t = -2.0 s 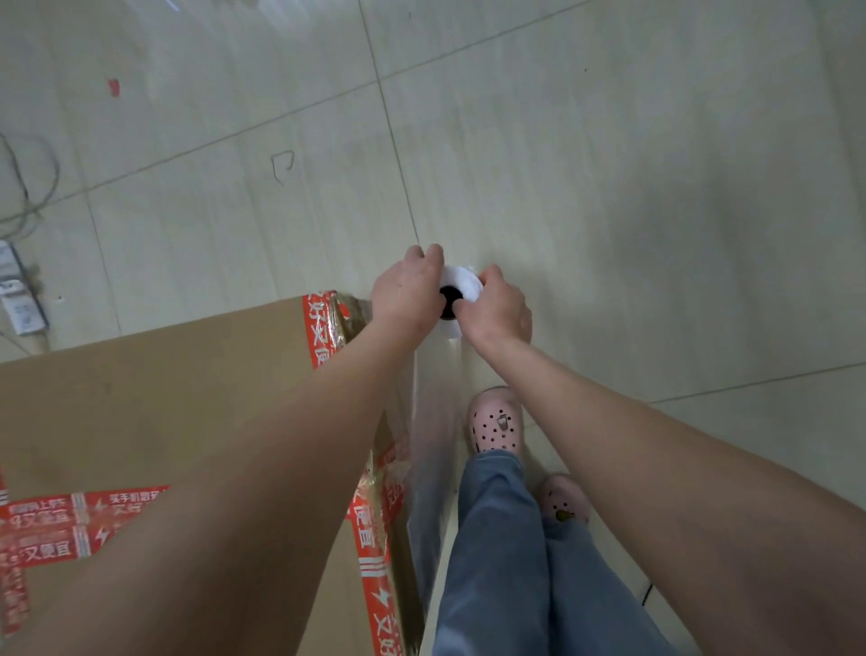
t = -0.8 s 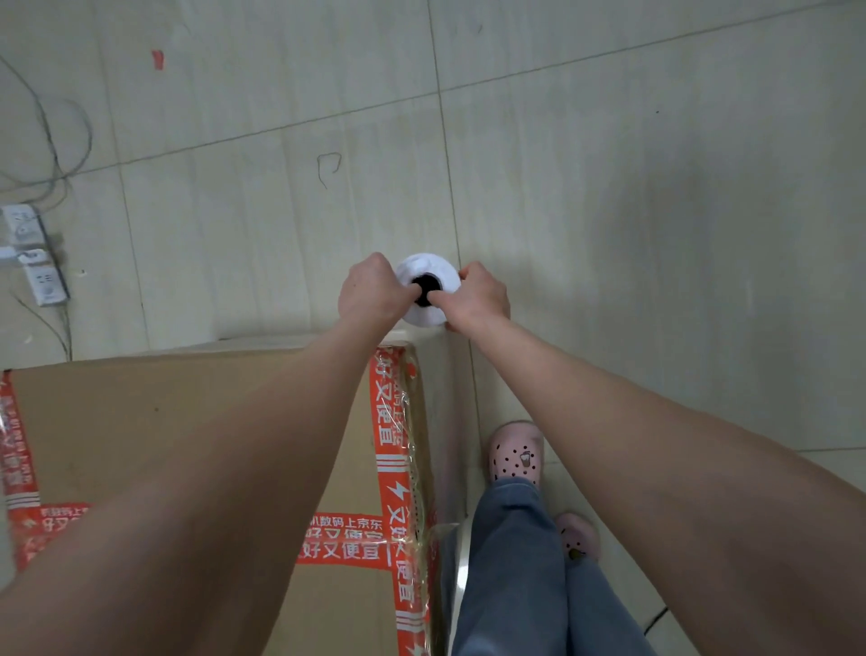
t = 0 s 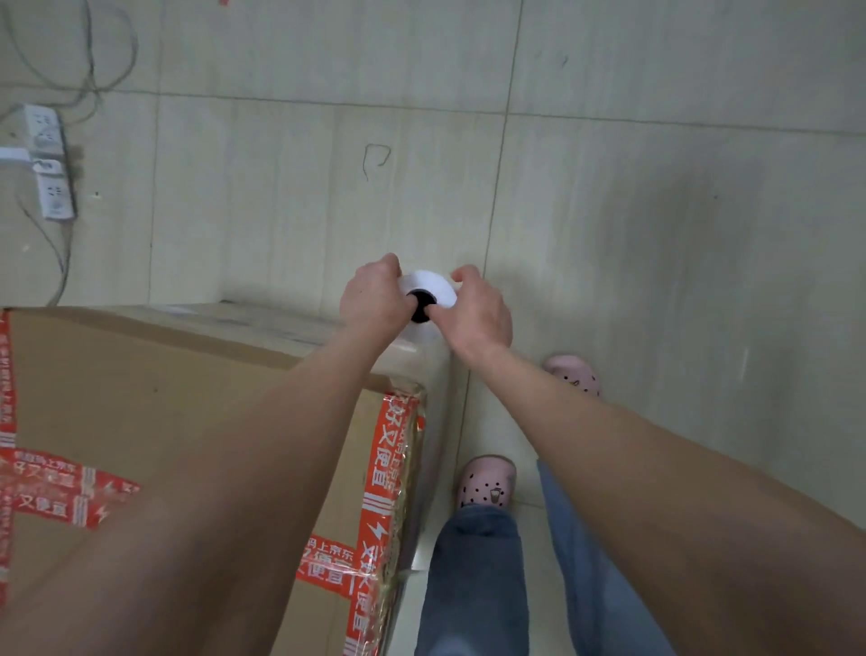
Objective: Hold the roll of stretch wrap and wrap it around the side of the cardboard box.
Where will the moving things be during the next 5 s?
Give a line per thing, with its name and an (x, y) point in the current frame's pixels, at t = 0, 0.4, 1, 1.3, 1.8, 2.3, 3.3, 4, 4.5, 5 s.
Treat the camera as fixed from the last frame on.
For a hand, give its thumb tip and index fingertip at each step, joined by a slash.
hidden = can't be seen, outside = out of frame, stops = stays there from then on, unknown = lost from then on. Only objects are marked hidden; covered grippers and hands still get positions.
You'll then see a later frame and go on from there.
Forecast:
roll of clear stretch wrap: (422, 306) (405, 292) (381, 282) (334, 260) (310, 250) (284, 255) (233, 249) (185, 275) (186, 266) (125, 248)
left hand: (409, 291)/(393, 280) (390, 287)/(367, 281) (361, 271)/(350, 265) (321, 263)/(307, 274) (288, 243)/(284, 226) (258, 254)/(251, 253) (207, 244)/(207, 236) (169, 282)/(154, 286) (157, 266)/(156, 253) (110, 258)/(108, 274)
right hand: (433, 302)/(455, 275) (408, 291)/(433, 276) (388, 263)/(385, 240) (333, 258)/(362, 248) (316, 236)/(312, 238) (287, 239)/(292, 226) (230, 232)/(232, 224) (176, 262)/(199, 249) (174, 270)/(195, 256) (122, 237)/(145, 224)

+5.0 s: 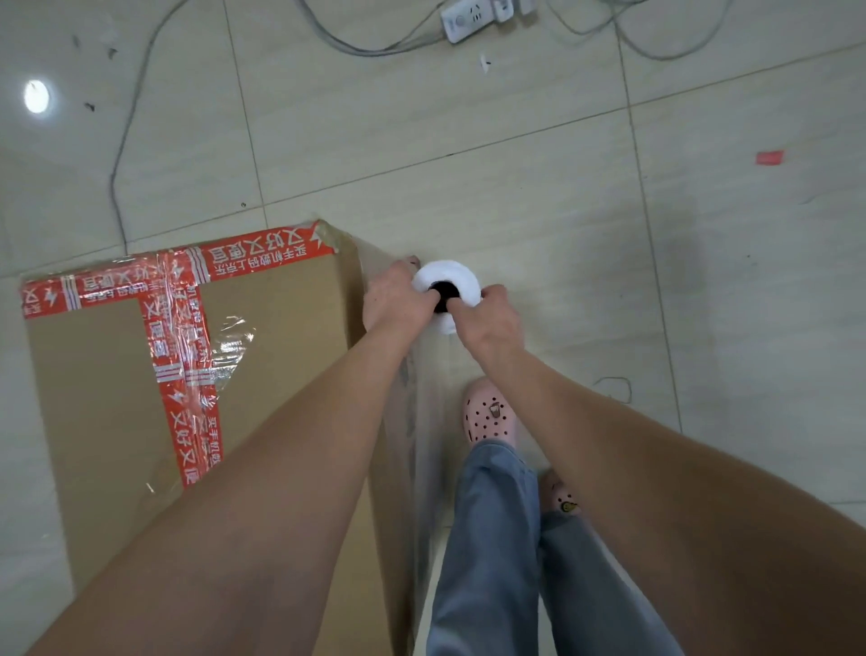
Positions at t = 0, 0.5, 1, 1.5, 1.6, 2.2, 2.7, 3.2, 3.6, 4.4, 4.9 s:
roll of clear stretch wrap: (445, 296) (446, 290) (428, 244) (400, 222) (408, 224) (374, 201) (327, 195) (316, 194) (314, 188) (220, 202) (210, 202)
left hand: (429, 293)/(411, 274) (439, 261)/(450, 244) (409, 222)/(404, 207) (381, 210)/(371, 185) (389, 206)/(391, 175) (350, 187)/(348, 182) (317, 198)/(297, 204) (296, 194)/(290, 194) (287, 170)/(289, 163) (210, 209)/(199, 223) (193, 207)/(184, 205)
right hand: (456, 304)/(478, 297) (457, 284)/(472, 271) (424, 244)/(454, 250) (395, 220)/(432, 217) (395, 225)/(431, 231) (381, 197)/(389, 189) (332, 185)/(353, 177) (314, 178)/(341, 172) (319, 176)/(328, 172) (204, 188)/(238, 180) (195, 182)/(226, 165)

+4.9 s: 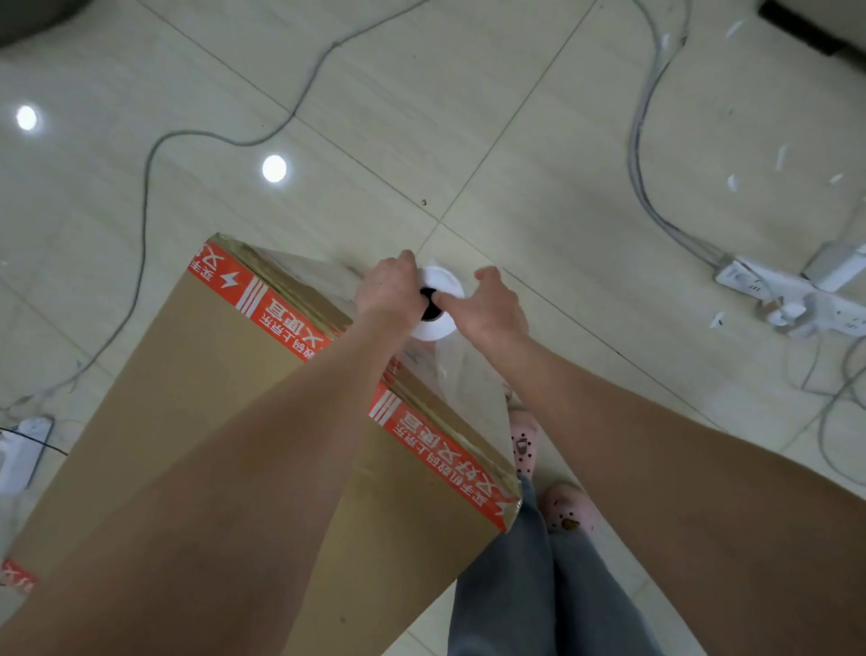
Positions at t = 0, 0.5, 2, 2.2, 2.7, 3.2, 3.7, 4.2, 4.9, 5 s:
roll of clear stretch wrap: (430, 303) (413, 290) (350, 231) (354, 227) (333, 219) (283, 199) (253, 197) (208, 238) (199, 246) (197, 246)
left hand: (412, 289)/(405, 272) (397, 275)/(389, 265) (325, 226)/(309, 225) (331, 219)/(326, 196) (308, 201)/(307, 194) (261, 197)/(247, 203) (240, 200)/(231, 210) (201, 237)/(205, 260) (178, 253)/(188, 253) (175, 257)/(186, 259)
right hand: (439, 293)/(472, 279) (425, 281)/(439, 264) (352, 220)/(380, 217) (341, 221)/(373, 222) (336, 208)/(346, 201) (276, 197)/(316, 194) (250, 172)/(254, 159) (207, 221)/(229, 212) (183, 240)/(216, 221) (183, 240)/(206, 226)

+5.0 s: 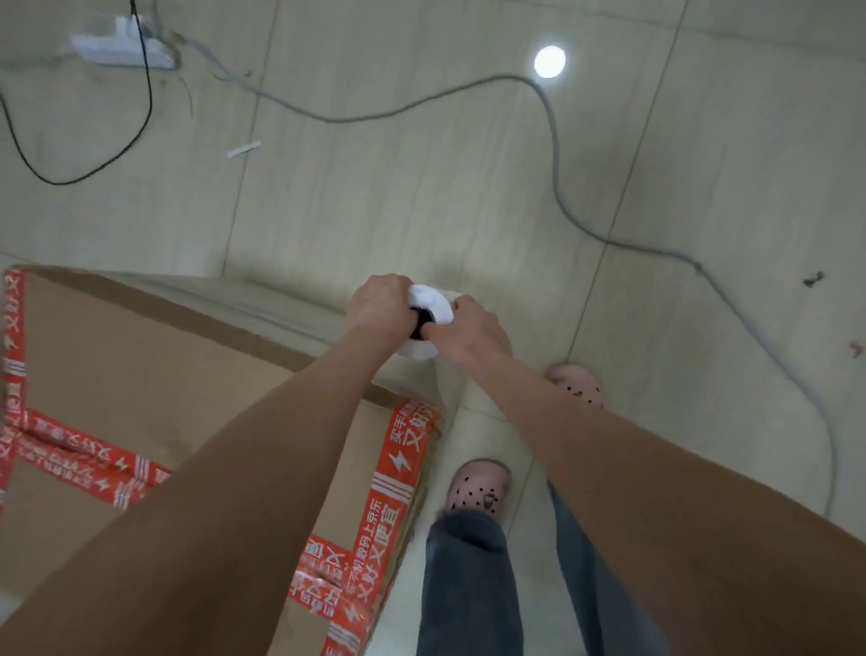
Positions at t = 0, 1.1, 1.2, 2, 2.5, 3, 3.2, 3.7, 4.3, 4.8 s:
roll of clear stretch wrap: (422, 322) (366, 306) (363, 303) (306, 264) (249, 249) (237, 229) (236, 229) (185, 229) (161, 239) (141, 226)
left hand: (401, 304)/(404, 302) (351, 286)/(361, 269) (347, 282)/(356, 273) (287, 258)/(276, 233) (238, 251)/(237, 263) (218, 226)/(208, 203) (215, 220)/(218, 203) (163, 235)/(166, 241) (135, 246)/(138, 232) (111, 222)/(118, 219)
right hand: (422, 326)/(447, 314) (352, 306)/(387, 298) (357, 302)/(384, 295) (303, 261)/(329, 248) (240, 240)/(276, 229) (234, 217)/(248, 215) (228, 225)/(246, 215) (179, 219)/(197, 209) (147, 244)/(174, 235) (134, 204)/(140, 193)

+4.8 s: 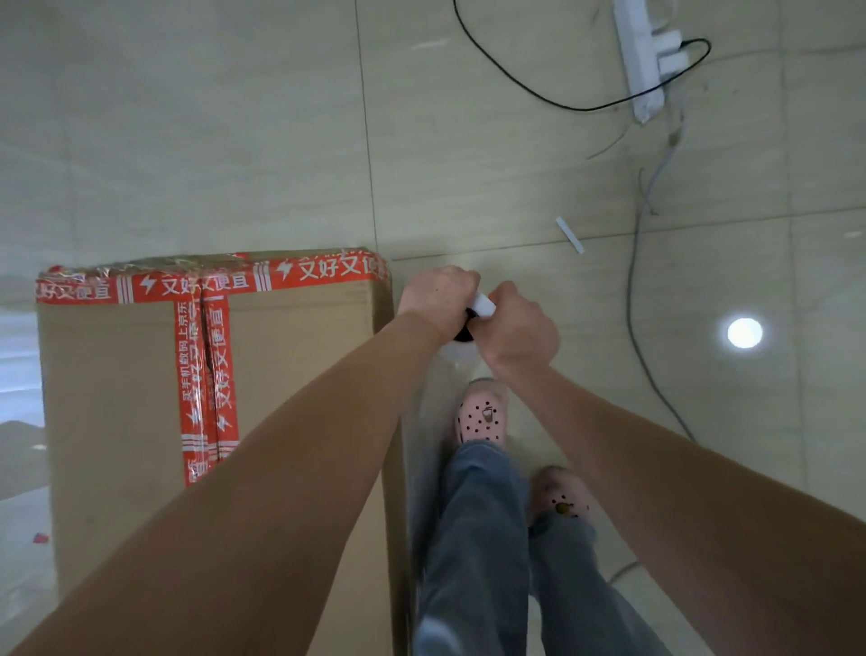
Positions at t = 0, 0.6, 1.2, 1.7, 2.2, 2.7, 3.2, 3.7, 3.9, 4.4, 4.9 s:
roll of clear stretch wrap: (464, 325) (471, 264) (456, 215) (447, 193) (406, 172) (359, 156) (330, 136) (324, 131) (294, 132) (259, 154) (262, 144)
left hand: (457, 295)/(461, 285) (455, 252)/(448, 234) (441, 207)/(421, 203) (424, 178)/(430, 164) (389, 165)/(380, 165) (337, 150)/(332, 138) (314, 140)/(298, 144) (304, 124)/(293, 120) (280, 132)/(266, 140) (237, 146)/(231, 142) (237, 138)/(237, 133)
right hand: (485, 315)/(498, 307) (484, 260)/(500, 251) (462, 213)/(481, 211) (453, 191)/(465, 182) (420, 152)/(412, 142) (368, 145)/(365, 145) (338, 123)/(356, 114) (328, 101)/(323, 96) (296, 104)/(288, 95) (256, 125)/(252, 124) (260, 129)/(259, 132)

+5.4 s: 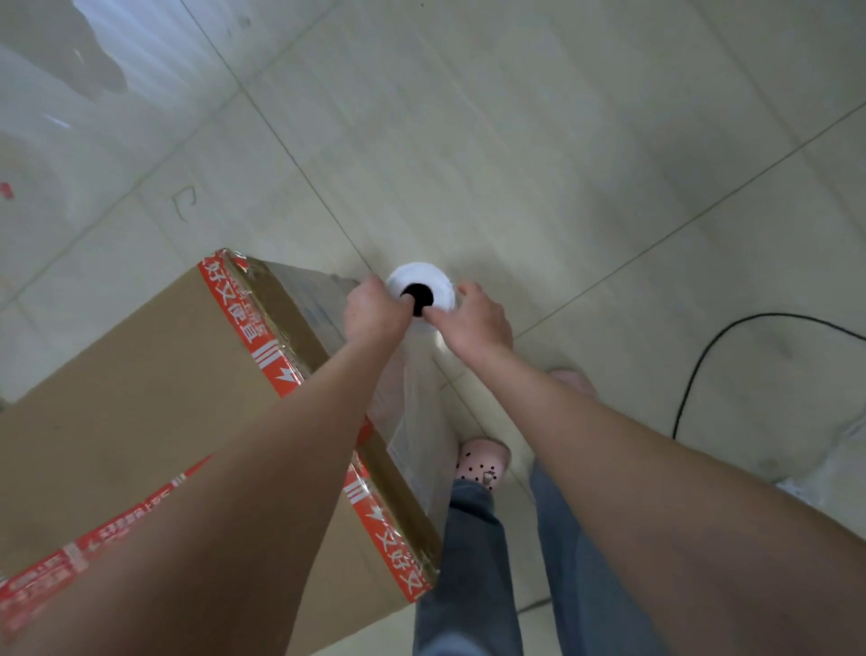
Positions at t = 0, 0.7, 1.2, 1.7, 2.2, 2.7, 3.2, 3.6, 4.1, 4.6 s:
roll of clear stretch wrap: (418, 298) (417, 305) (355, 249) (354, 231) (297, 208) (274, 201) (225, 214) (233, 207) (180, 218) (149, 238)
left hand: (408, 294)/(388, 296) (398, 280)/(409, 267) (336, 247)/(326, 252) (333, 218)/(334, 212) (278, 203)/(262, 210) (254, 200)/(252, 201) (213, 211)/(205, 233) (209, 204)/(206, 193) (168, 228)/(168, 242) (131, 246)/(124, 250)
right hand: (428, 306)/(456, 293) (404, 301)/(419, 302) (366, 233)/(369, 206) (358, 216)/(356, 216) (295, 202)/(326, 196) (277, 181)/(276, 170) (224, 203)/(244, 192) (221, 204)/(242, 198) (174, 203)/(184, 198) (135, 238)/(158, 222)

